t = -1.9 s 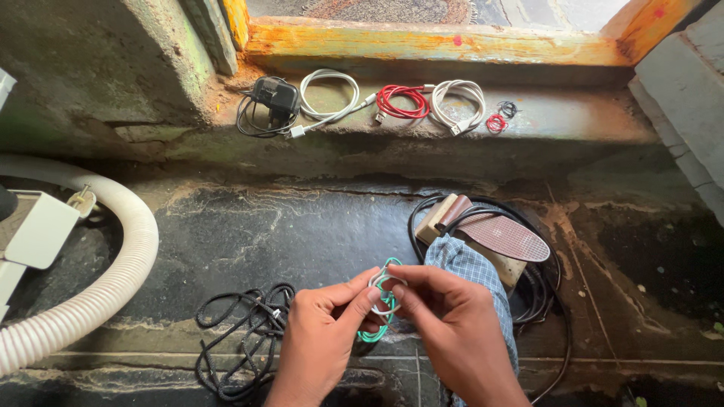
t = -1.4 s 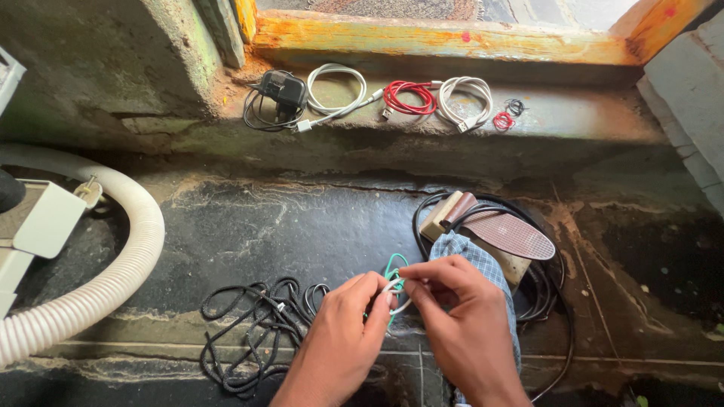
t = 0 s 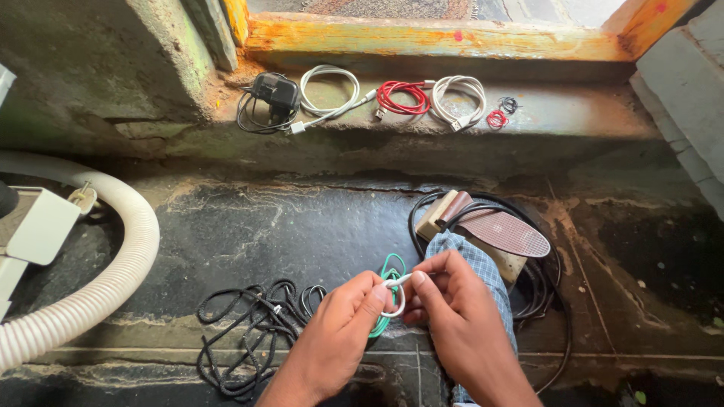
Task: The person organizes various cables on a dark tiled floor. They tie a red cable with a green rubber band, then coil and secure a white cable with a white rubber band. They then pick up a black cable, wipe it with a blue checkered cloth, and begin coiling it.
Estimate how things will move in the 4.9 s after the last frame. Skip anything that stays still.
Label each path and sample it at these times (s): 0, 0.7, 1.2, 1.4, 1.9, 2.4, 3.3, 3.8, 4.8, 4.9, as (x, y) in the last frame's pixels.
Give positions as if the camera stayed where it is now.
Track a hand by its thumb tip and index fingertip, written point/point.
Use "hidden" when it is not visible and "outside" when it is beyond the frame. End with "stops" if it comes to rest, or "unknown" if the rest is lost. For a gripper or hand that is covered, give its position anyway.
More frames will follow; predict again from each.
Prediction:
short white cable: (393, 296) (391, 299) (390, 298) (386, 299) (384, 296) (373, 291) (375, 291) (376, 297) (386, 283) (389, 282)
left hand: (382, 288)/(383, 313) (379, 280)/(380, 298) (379, 285)/(376, 301) (374, 283)/(371, 303) (374, 282)/(368, 299) (362, 276)/(358, 300) (363, 281)/(357, 290) (364, 280)/(362, 288) (372, 279)/(374, 285) (372, 281)/(375, 282)
right hand: (416, 276)/(412, 278) (405, 289)/(391, 294) (404, 288)/(392, 293) (400, 283)/(383, 303) (383, 307)/(373, 318) (389, 292)/(372, 299) (377, 307)/(397, 333) (386, 316)/(389, 336) (395, 300)/(384, 284) (400, 293)/(388, 281)

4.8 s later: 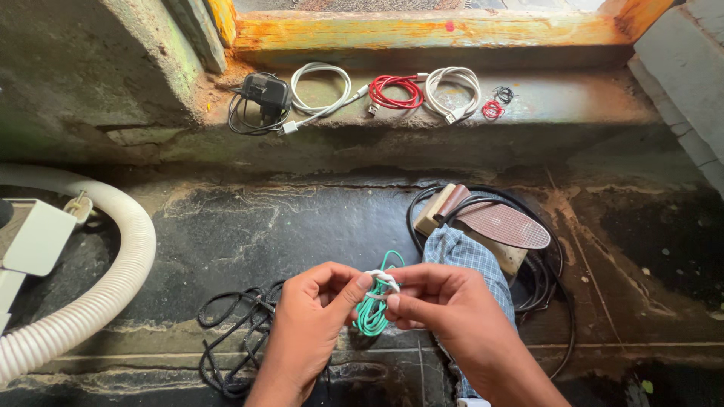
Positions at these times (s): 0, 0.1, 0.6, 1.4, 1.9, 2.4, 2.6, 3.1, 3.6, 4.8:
short white cable: (382, 283) (385, 281) (393, 285) (384, 298) (379, 281) (377, 282) (378, 285) (363, 292) (381, 285) (378, 280)
left hand: (368, 279)/(371, 285) (368, 280)/(372, 281) (368, 296)/(389, 290) (381, 308)/(389, 311) (373, 285)/(376, 290) (375, 284)/(365, 288) (374, 288)/(357, 289) (359, 287)/(348, 288) (383, 290)/(382, 294) (374, 291)/(385, 289)
right hand: (392, 299)/(380, 283) (396, 292)/(384, 280) (408, 287)/(400, 280) (392, 298)/(383, 297) (389, 299)/(385, 292) (385, 303)/(382, 294) (387, 301)/(382, 296) (380, 313)/(372, 302) (390, 293)/(387, 290) (382, 300)/(386, 287)

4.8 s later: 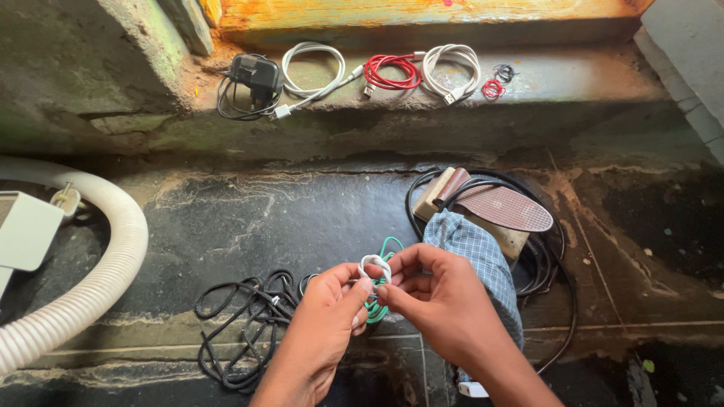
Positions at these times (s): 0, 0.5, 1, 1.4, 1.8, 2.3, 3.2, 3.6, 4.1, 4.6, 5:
short white cable: (374, 269) (379, 268) (395, 271) (395, 275) (385, 259) (388, 260) (377, 257) (375, 255) (369, 251) (382, 265) (376, 280)
left hand: (370, 280)/(382, 278) (371, 279)/(369, 274) (383, 296)/(395, 282) (386, 300)/(393, 290) (380, 276)/(391, 277) (384, 278)/(378, 272) (366, 264)/(378, 268) (379, 268)/(375, 277) (381, 267)/(369, 275) (389, 279)/(374, 267) (364, 268)/(365, 276)
right hand: (379, 289)/(383, 276) (384, 291)/(386, 276) (401, 284)/(397, 276) (402, 286)/(396, 282) (403, 272)/(393, 269) (400, 272)/(399, 272) (386, 285)/(371, 271) (394, 270)/(374, 271) (390, 269)/(371, 264) (398, 270)/(389, 263) (389, 276)/(394, 268)

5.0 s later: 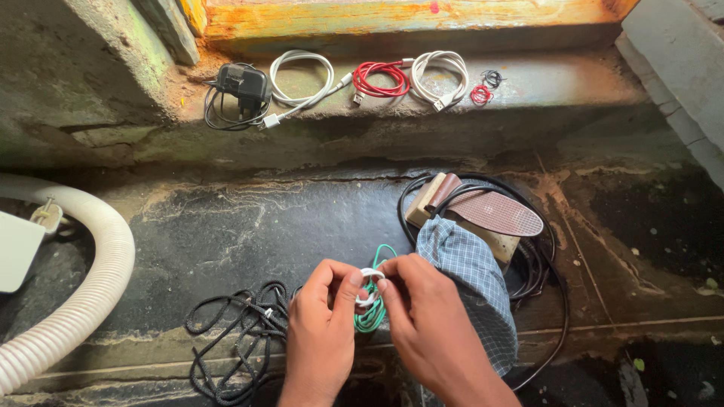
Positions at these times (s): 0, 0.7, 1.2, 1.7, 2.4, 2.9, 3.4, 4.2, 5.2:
short white cable: (369, 286) (370, 296) (366, 292) (368, 278) (373, 280) (363, 279) (371, 270) (494, 192) (515, 85)
left hand: (356, 274)/(358, 282) (360, 278)/(369, 293) (349, 267)/(362, 290) (366, 287)/(364, 284) (371, 280)/(369, 281) (354, 275)/(365, 285) (358, 284)/(365, 281) (316, 285)/(320, 287) (315, 259)/(320, 261)
right hand: (381, 281)/(386, 273) (382, 295)/(395, 313) (373, 291)/(383, 318) (376, 285)/(383, 304) (386, 278)/(385, 311) (368, 286)/(380, 305) (380, 275)/(373, 299) (509, 197)/(505, 195) (510, 200)/(500, 205)

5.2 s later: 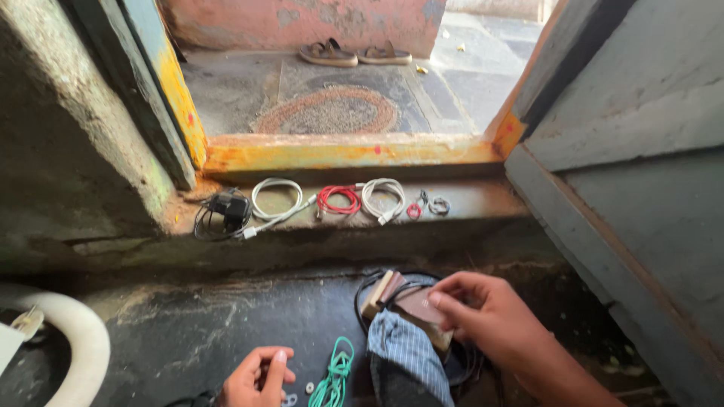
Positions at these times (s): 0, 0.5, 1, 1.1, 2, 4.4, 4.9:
green cable bundle: (333, 379) (333, 379) (323, 401) (326, 400) (345, 404) (367, 355) (367, 355)
left hand: (284, 352)/(288, 354) (313, 405)/(307, 369) (275, 376)/(281, 363) (248, 371)/(251, 360) outside/(317, 388) unknown
right hand: (433, 300)/(429, 302) outside/(350, 393) outside/(332, 362) (349, 402)/(339, 364) outside/(339, 386) (458, 199)/(460, 189) (461, 249)/(465, 240)

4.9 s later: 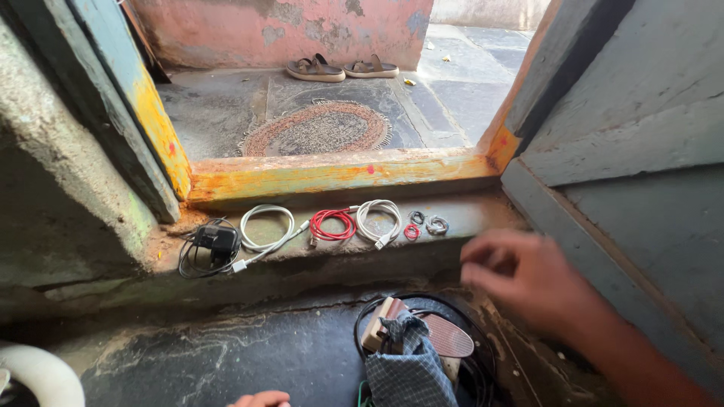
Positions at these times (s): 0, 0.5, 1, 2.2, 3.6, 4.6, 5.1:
left hand: (288, 387)/(288, 380) outside outside (267, 406)/(267, 402) outside outside outside
right hand: (466, 276)/(469, 266) outside outside outside outside outside outside

